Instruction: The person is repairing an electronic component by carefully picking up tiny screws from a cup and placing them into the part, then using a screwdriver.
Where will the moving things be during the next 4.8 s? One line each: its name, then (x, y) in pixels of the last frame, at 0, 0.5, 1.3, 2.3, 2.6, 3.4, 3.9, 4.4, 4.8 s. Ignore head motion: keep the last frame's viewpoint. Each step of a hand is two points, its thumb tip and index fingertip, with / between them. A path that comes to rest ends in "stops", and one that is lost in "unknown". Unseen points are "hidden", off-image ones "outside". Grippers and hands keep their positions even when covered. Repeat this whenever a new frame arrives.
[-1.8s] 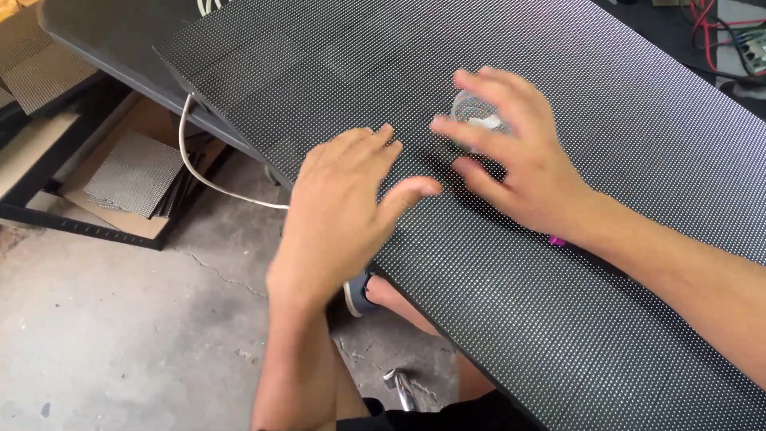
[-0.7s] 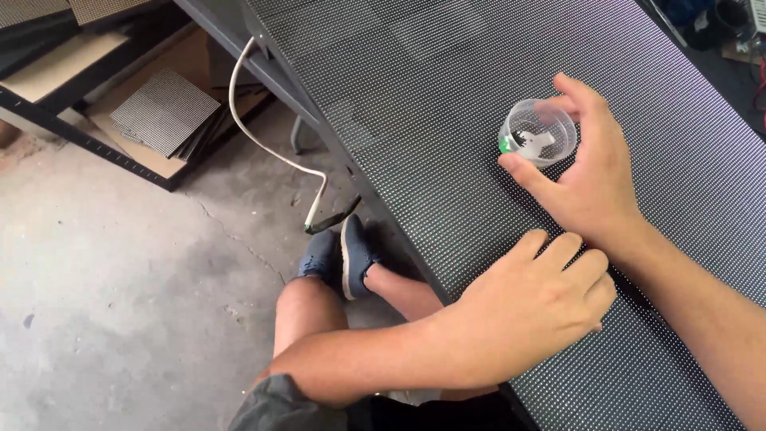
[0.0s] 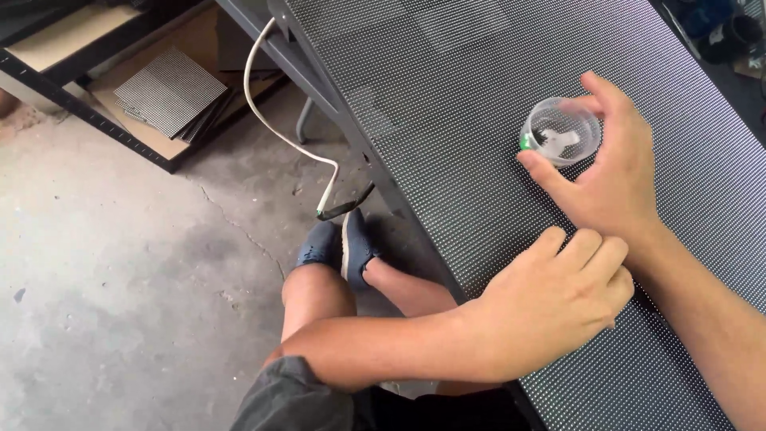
small clear plastic cup: (561, 133) (554, 135) (548, 136) (492, 125) (453, 114) (465, 94) (486, 76) stops
black precision screwdriver with magenta cap: hidden hidden (633, 332) (261, 100) (304, 164) (347, 165) (333, 152) (329, 149) (336, 144)
clump of tiny black screws: (542, 138) hidden hidden (475, 131) (434, 121) (447, 100) (459, 89) (470, 79) (470, 79)
left hand: (610, 280)/(598, 286) (608, 275)/(598, 287) (622, 270)/(615, 285) (318, 106)/(306, 99) (331, 144)/(352, 133) (372, 144)/(378, 147) (372, 132)/(358, 118) (368, 121)/(360, 113) (375, 125)/(367, 105)
right hand: (522, 157)/(585, 79) (520, 153)/(581, 79) (515, 154)/(568, 83) (463, 158)/(491, 73) (427, 149)/(449, 60) (435, 121)/(458, 48) (430, 143)/(447, 97) (392, 192)/(400, 119) (393, 188)/(399, 111)

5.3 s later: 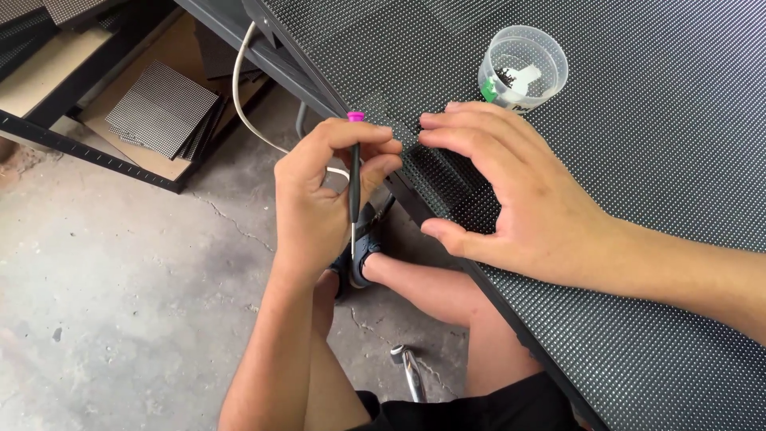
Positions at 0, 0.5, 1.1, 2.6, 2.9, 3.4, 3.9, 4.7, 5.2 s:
black precision screwdriver with magenta cap: (354, 188) (379, 208) (402, 209) (394, 194) (399, 202) (385, 198) (349, 189) (354, 195) (259, 183)
left hand: (396, 153)/(388, 135) (412, 163)/(410, 163) (397, 156)/(433, 164) (390, 141)/(420, 159) (404, 151)/(423, 174) (421, 166)/(405, 157) (377, 147)/(371, 146) (389, 164)/(374, 155) (290, 135)/(302, 135)
right hand: (426, 229)/(424, 139) (435, 213)/(431, 127) (447, 205)/(423, 126) (463, 180)/(427, 124) (459, 179)/(422, 128) (464, 184)/(420, 129) (423, 239)/(412, 131) (439, 211)/(417, 178) (439, 211)/(417, 178)

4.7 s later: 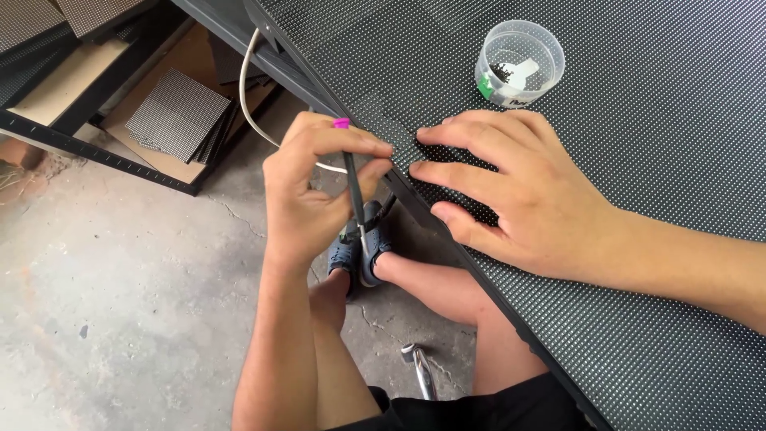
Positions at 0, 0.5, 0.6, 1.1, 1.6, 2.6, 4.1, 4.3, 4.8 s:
small clear plastic cup: (519, 63) (519, 63) (519, 63) (519, 63) (519, 63) (564, 44) (510, 88) (510, 88) (511, 78)
black precision screwdriver with magenta cap: (354, 189) (262, 178) (307, 193) (369, 217) (337, 239) (354, 235) (570, 27) (559, 38) (544, 36)
clump of tiny black screws: (502, 72) (502, 72) (502, 72) (502, 72) (502, 72) (532, 57) hidden hidden hidden
left hand: (388, 158)/(373, 149) (290, 132)/(302, 131) (345, 149)/(353, 149) (389, 165)/(397, 166) (368, 219)/(368, 183) (373, 180)/(372, 191) (500, 91)/(492, 84) (503, 91)/(493, 96) (508, 40)/(523, 34)
right hand: (439, 203)/(416, 172) (438, 203)/(416, 171) (440, 203)/(418, 172) (440, 205)/(421, 169) (441, 207)/(421, 169) (524, 87)/outside (581, 34)/(561, 10) (569, 43)/(543, 27) (560, 37)/(538, 33)

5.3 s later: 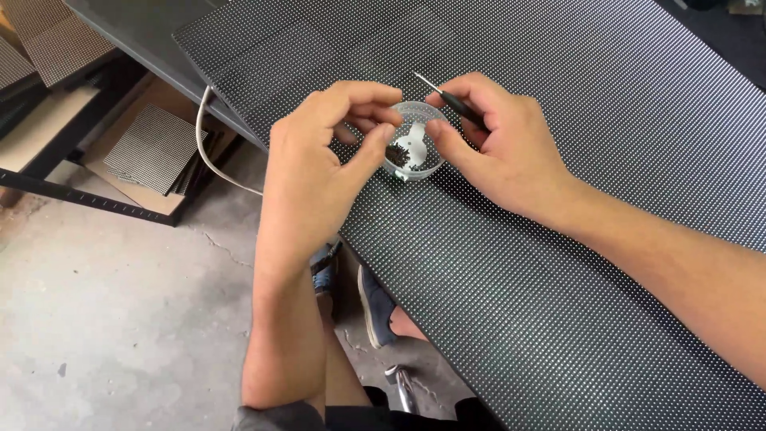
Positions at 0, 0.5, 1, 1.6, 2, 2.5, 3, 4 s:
small clear plastic cup: (413, 141) (422, 137) (447, 108) (455, 95) (453, 96) (451, 99) (451, 98) (424, 149)
black precision screwdriver with magenta cap: (461, 108) (467, 99) (501, 74) (508, 71) (505, 75) (505, 81) (501, 79) (457, 121)
clump of tiny black screws: (397, 154) (408, 153) (433, 119) (440, 107) (438, 107) (436, 108) (434, 107) hidden
left hand: (386, 129)/(402, 98) (356, 156)/(374, 144) (359, 167)/(373, 143) (371, 148)/(392, 113) (362, 163)/(385, 130) (368, 159)/(388, 132) (377, 160)/(398, 116) (424, 150)/(417, 141)
right hand: (431, 124)/(430, 109) (451, 109)/(446, 100) (486, 87)/(475, 83) (493, 83)/(475, 79) (491, 85)/(476, 83) (486, 83)/(472, 84) (485, 82)/(471, 82) (444, 130)/(433, 99)

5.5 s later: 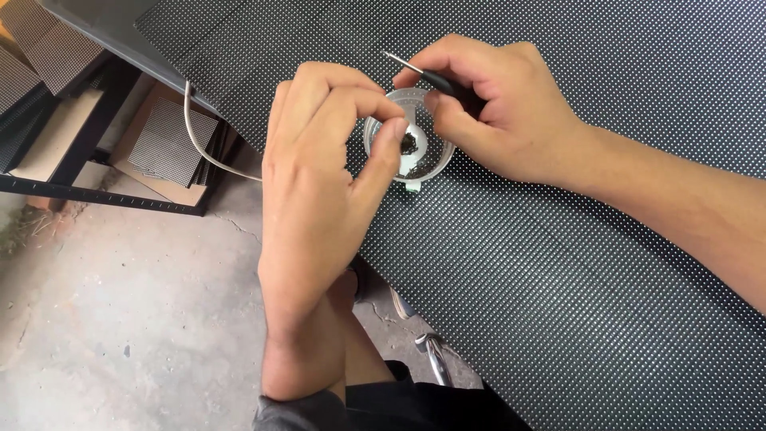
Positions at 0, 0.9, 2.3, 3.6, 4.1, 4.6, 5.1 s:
small clear plastic cup: (410, 136) (417, 142) (401, 158) stops
black precision screwdriver with magenta cap: (444, 85) (445, 89) (453, 108) (460, 103) (452, 103) stops
left hand: (394, 117)/(395, 121) (371, 131)/(388, 94) (390, 125)/(383, 116) (389, 130)/(394, 131) (375, 126)/(385, 127) (366, 143)/(377, 134) (371, 143)/(389, 122)
right hand: (434, 93)/(403, 86) (432, 96)/(403, 92) (415, 152)/(403, 121) (417, 138)/(416, 129) stops

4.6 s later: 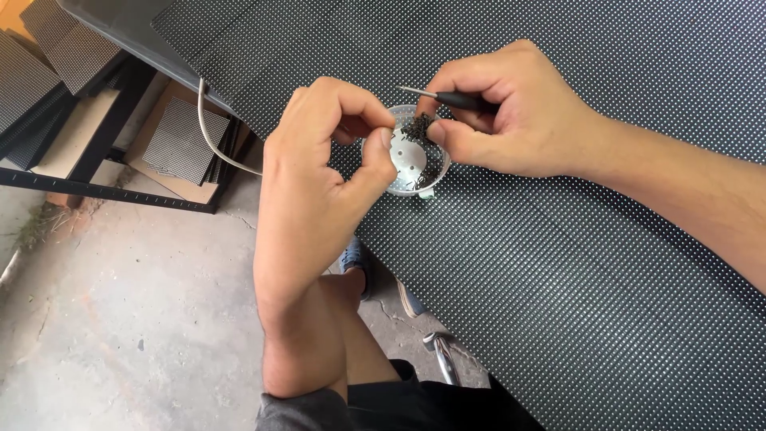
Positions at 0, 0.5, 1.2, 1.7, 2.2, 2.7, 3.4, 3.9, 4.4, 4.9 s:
small clear plastic cup: (410, 152) (410, 152) (410, 152) (410, 152) (410, 152) (422, 111) (429, 103) (429, 102) (426, 105) (419, 111)
black precision screwdriver with magenta cap: (460, 101) (458, 102) (457, 89) (457, 91) (456, 91) (466, 67) (471, 62) (470, 61) (464, 68) (469, 94)
clump of tiny black screws: (416, 128) (415, 128) (420, 111) (416, 113) (416, 112) (425, 83) (428, 75) (428, 75) (424, 83) (416, 109)
left hand: (376, 138)/(386, 128) (380, 137)/(398, 116) (386, 127)/(411, 127) (384, 135)/(393, 102) (383, 140)/(381, 104) (387, 187)/(388, 193) (397, 176)/(402, 189) (399, 181)/(413, 196) (398, 184)/(400, 188) (409, 113)/(419, 91)
right hand: (424, 131)/(429, 128) (424, 131)/(426, 129) (431, 109)/(430, 110) (430, 110)/(429, 111) (429, 111)/(428, 110) (441, 85)/(438, 86) (448, 80)/(445, 76) (445, 80)/(442, 74) (441, 86)/(442, 89) (429, 107)/(417, 97)

